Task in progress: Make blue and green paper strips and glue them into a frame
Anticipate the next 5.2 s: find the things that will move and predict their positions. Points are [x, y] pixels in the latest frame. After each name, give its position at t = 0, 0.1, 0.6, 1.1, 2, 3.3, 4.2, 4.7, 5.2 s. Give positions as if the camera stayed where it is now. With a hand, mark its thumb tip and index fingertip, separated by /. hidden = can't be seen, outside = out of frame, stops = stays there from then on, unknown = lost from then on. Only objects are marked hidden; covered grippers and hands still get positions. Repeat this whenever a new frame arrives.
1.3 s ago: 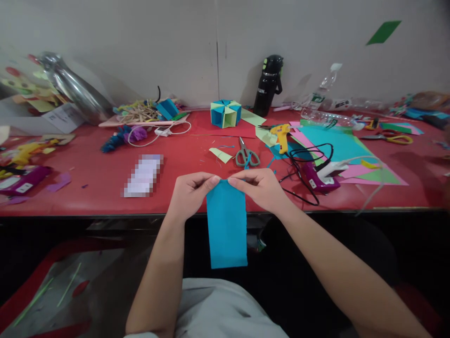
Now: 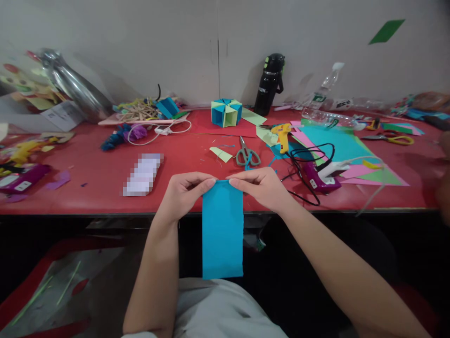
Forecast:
blue paper strip: [223, 229] [222, 230] [223, 229] [226, 223] [226, 216] [227, 218] [225, 218] [224, 215] [224, 220]

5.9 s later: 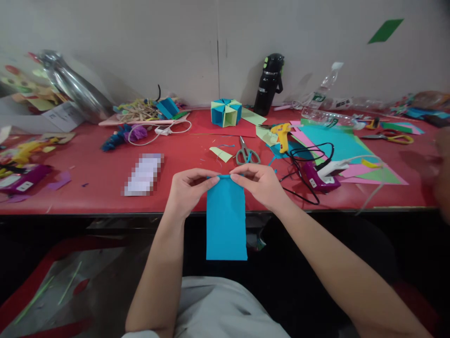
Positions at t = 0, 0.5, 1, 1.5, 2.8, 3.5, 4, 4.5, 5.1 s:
blue paper strip: [226, 217] [229, 217] [226, 214] [226, 213] [226, 205] [227, 202] [225, 199] [225, 195] [225, 189]
left hand: [219, 181]/[217, 176] [221, 181]/[217, 176] [218, 180]/[216, 176] [216, 178]/[215, 175] [217, 179]/[215, 174] [219, 179]/[216, 175] [218, 177]/[215, 172] [214, 176]/[212, 171] [213, 173]/[210, 167]
right hand: [231, 177]/[230, 175] [228, 179]/[227, 177] [229, 179]/[227, 176] [231, 178]/[229, 174] [230, 177]/[230, 175] [231, 176]/[230, 174] [232, 176]/[230, 174] [234, 172]/[236, 167] [233, 175]/[232, 162]

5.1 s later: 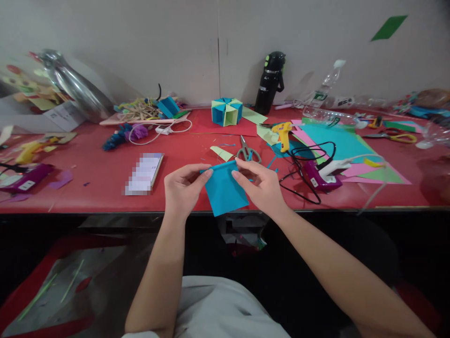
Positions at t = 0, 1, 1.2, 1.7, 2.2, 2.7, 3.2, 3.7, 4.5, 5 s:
blue paper strip: [225, 189] [230, 190] [227, 197] [229, 199] [230, 195] [229, 194] [228, 189] [223, 180] stops
left hand: [213, 172]/[211, 166] [223, 179]/[223, 170] [218, 179]/[215, 174] [219, 175]/[218, 173] [222, 181]/[221, 174] [222, 181]/[222, 176] [220, 175]/[218, 173] [212, 170]/[211, 166] [214, 169]/[206, 164] [213, 167]/[201, 166]
right hand: [234, 175]/[233, 161] [228, 178]/[238, 154] [238, 166]/[234, 169] [233, 173]/[233, 174] [230, 174]/[231, 176] [231, 175]/[231, 176] [232, 174]/[233, 168] [233, 175]/[232, 159] [239, 166]/[238, 166] [240, 166]/[239, 163]

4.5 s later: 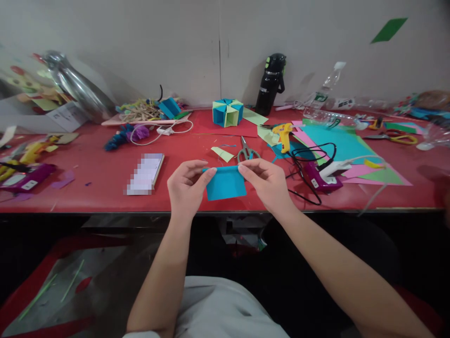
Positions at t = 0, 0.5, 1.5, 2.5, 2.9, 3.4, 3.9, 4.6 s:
left hand: [216, 170]/[207, 165] [214, 168]/[202, 167] [210, 168]/[203, 165] [214, 175]/[206, 171] [212, 178]/[208, 170] [214, 180]/[211, 171] [209, 171]/[209, 170] [209, 170]/[232, 172]
right hand: [240, 167]/[239, 167] [241, 167]/[240, 163] [242, 166]/[240, 162] [236, 172]/[235, 169] [234, 175]/[233, 173] [232, 175]/[233, 176] [232, 176]/[234, 176] [236, 182]/[230, 178]

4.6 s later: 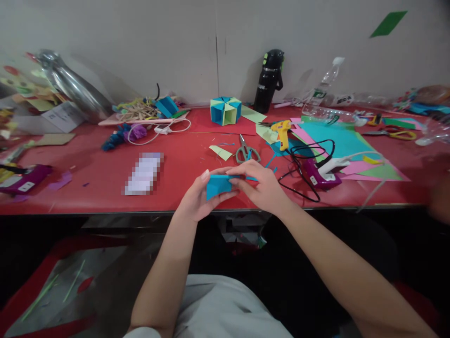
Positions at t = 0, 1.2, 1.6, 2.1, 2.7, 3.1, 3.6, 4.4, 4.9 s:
blue paper strip: [220, 185] [223, 172] [224, 180] [226, 192] [228, 195] [229, 209] [229, 197] [220, 175] [202, 155]
left hand: [207, 169]/[230, 171] [217, 165]/[218, 163] [216, 177]/[223, 173] [214, 190]/[230, 182] [215, 194]/[231, 185] [221, 215]/[229, 190] [218, 203]/[228, 171] [223, 193]/[214, 155] [210, 171]/[191, 144]
right hand: [234, 180]/[227, 177] [231, 177]/[224, 175] [233, 176]/[226, 179] [232, 187]/[228, 190] [222, 205]/[214, 202] [224, 214]/[215, 211] [235, 190]/[219, 196] [246, 171]/[232, 164] [237, 154]/[250, 154]

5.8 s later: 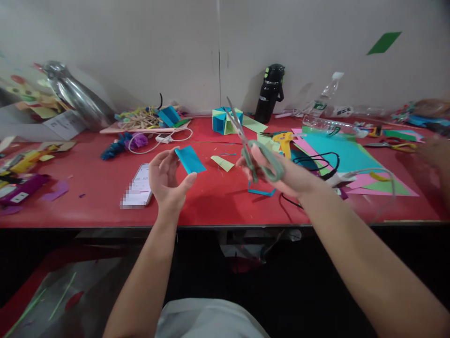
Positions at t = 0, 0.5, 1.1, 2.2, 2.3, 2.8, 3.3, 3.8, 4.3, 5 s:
blue paper strip: [190, 161] [191, 158] [201, 162] [210, 165] [209, 165] [209, 164] [206, 166] stops
green-handled scissors: [250, 150] [241, 213] [232, 213] [232, 207] [232, 207] [230, 206] [229, 206] stops
left hand: [198, 178]/[171, 153] [198, 175]/[171, 152] [209, 183]/[182, 154] [213, 186]/[192, 153] [214, 186]/[192, 153] [215, 186]/[193, 153] [214, 187]/[194, 153] [214, 188]/[195, 153] [213, 188]/[197, 156] [214, 188]/[198, 157]
right hand: [246, 149]/[242, 168] [234, 218]/[242, 240] [225, 215]/[228, 235] [222, 210]/[231, 235] [221, 211]/[232, 235] [219, 214]/[231, 234] [219, 212]/[231, 236] [220, 213]/[227, 235] [221, 210]/[221, 233] [218, 211]/[223, 235]

